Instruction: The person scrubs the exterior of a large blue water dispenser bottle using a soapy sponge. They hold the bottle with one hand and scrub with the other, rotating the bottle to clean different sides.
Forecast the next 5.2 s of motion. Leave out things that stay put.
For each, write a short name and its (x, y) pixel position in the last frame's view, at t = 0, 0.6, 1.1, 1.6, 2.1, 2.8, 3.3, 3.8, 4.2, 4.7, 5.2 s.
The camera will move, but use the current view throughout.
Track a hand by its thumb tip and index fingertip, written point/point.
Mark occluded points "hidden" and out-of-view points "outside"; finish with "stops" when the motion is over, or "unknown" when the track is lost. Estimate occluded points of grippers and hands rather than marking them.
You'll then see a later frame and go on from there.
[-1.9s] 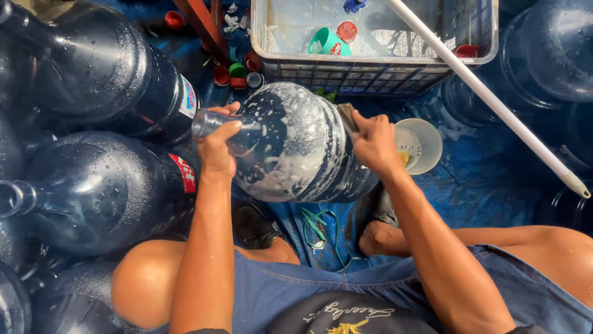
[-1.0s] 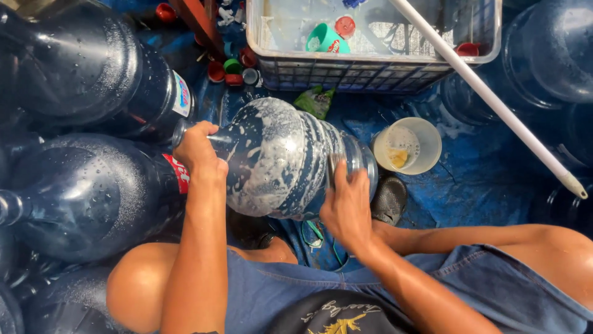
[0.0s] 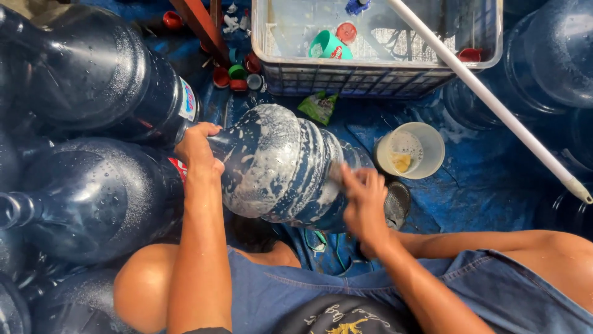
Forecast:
large soapy blue water bottle: (287, 167) (301, 169) (300, 161) (295, 163) (295, 162) (306, 151) (297, 154) (288, 151) (284, 156) (284, 155) (285, 161)
small brownish scrubbing sponge: (337, 173) (346, 132) (349, 164) (348, 170) (339, 168) (352, 117) (339, 121) (349, 132) (344, 135) (333, 140) (338, 139)
left hand: (218, 133)/(209, 130) (243, 125)/(222, 111) (233, 125)/(215, 121) (228, 129)/(209, 125) (219, 139)/(202, 138) (243, 129)/(225, 122) (228, 124)/(208, 124) (213, 127)/(204, 130) (210, 132)/(207, 131) (208, 134)/(203, 134) (214, 135)/(201, 126)
right hand: (353, 194)/(341, 169) (353, 150)/(346, 129) (340, 182)/(355, 156) (356, 194)/(344, 170) (356, 192)/(340, 172) (350, 130)/(353, 112) (340, 135)/(344, 118) (358, 152)/(354, 125) (358, 157)/(347, 132) (352, 168)/(335, 142) (355, 166)/(341, 133)

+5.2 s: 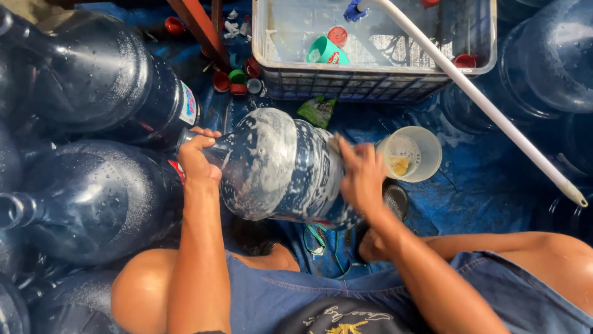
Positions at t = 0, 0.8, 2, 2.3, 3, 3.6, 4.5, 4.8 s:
large soapy blue water bottle: (284, 167) (279, 153) (286, 159) (282, 164) (289, 144) (281, 157) (292, 167) (292, 161)
small brownish scrubbing sponge: (336, 146) (399, 155) (347, 172) (337, 135) (354, 136) (346, 140) (356, 169) (347, 134)
left hand: (215, 141)/(202, 133) (198, 123)/(182, 138) (214, 132)/(195, 130) (205, 142)/(187, 145) (217, 131)/(202, 125) (212, 135)/(203, 136) (216, 137)/(200, 140) (212, 134)/(196, 145)
right hand: (352, 172)/(338, 140) (405, 157)/(405, 159) (341, 190)/(352, 170) (347, 152)/(342, 133) (349, 157)/(356, 135) (342, 160)/(347, 140) (346, 188)/(357, 167) (348, 146)/(350, 133)

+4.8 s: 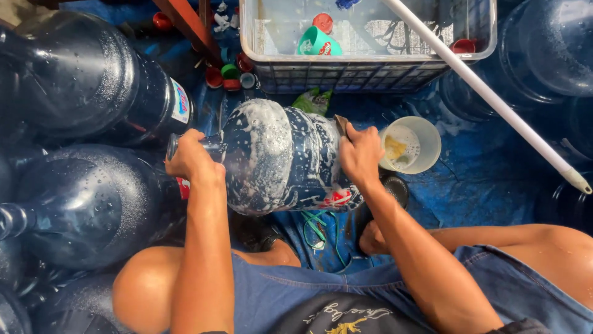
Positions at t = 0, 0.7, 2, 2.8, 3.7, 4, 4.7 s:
large soapy blue water bottle: (285, 158) (278, 155) (282, 166) (273, 155) (262, 152) (266, 156) (272, 167)
small brownish scrubbing sponge: (342, 126) (338, 157) (343, 194) (402, 143) (330, 130) (335, 144) (331, 131)
left hand: (201, 134)/(186, 146) (190, 145)/(185, 150) (198, 142)/(183, 142) (196, 119)/(173, 119) (194, 119)/(166, 130) (195, 124)/(174, 123) (198, 133)/(181, 128)
right hand: (343, 139)/(345, 125) (337, 179)/(341, 158) (365, 232)/(347, 195) (398, 150)/(400, 148) (345, 163)/(335, 129) (347, 179)/(337, 145) (343, 138)/(330, 124)

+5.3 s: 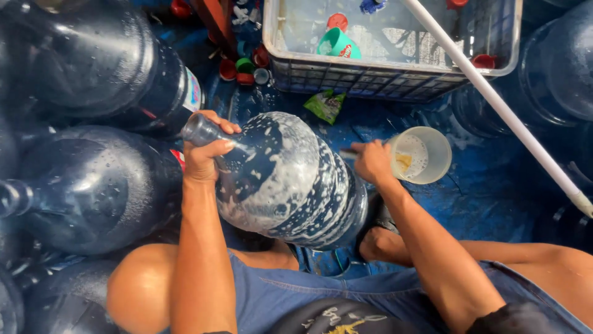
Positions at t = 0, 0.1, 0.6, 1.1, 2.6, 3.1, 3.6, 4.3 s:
large soapy blue water bottle: (285, 178) (289, 171) (277, 151) (266, 155) (269, 152) (294, 153) (370, 170) (343, 156)
small brownish scrubbing sponge: (349, 153) (373, 146) (406, 156) (346, 165) (328, 196) (407, 137) (465, 107) (411, 152)
left hand: (235, 147)/(217, 125) (244, 154)/(229, 124) (207, 112)/(176, 105) (195, 122)/(172, 117) (194, 114)/(176, 114) (181, 134)/(159, 120) (281, 166)/(289, 176) (320, 156)/(301, 102)
right hand: (361, 159)/(349, 149) (385, 159)/(377, 141) (409, 162)/(419, 165) (349, 192)/(351, 162) (329, 219)/(332, 191) (398, 138)/(396, 120) (484, 120)/(476, 98) (415, 149)/(428, 147)

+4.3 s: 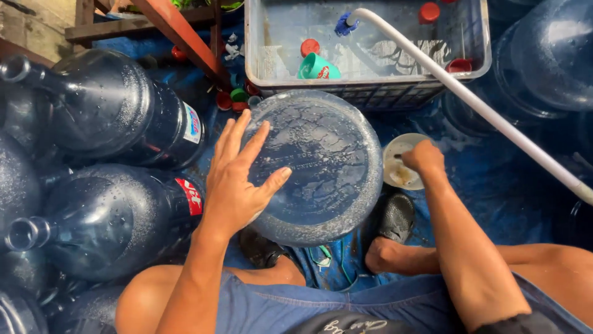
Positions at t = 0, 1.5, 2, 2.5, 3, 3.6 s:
large soapy blue water bottle: (310, 169) (292, 153) (286, 151) (281, 149) stops
small brownish scrubbing sponge: (404, 158) (318, 183) (349, 179) (339, 201) (365, 170) (315, 179)
left hand: (289, 171)/(268, 125) (308, 146)/(288, 107) (299, 145)/(280, 107) (291, 138)/(273, 102) (288, 137)/(267, 104) (290, 149)/(269, 112)
right hand: (407, 155)/(421, 151) (338, 216)/(327, 188) (358, 200)/(361, 185) (336, 221)/(346, 208) (358, 190)/(370, 174) (352, 207)/(327, 181)

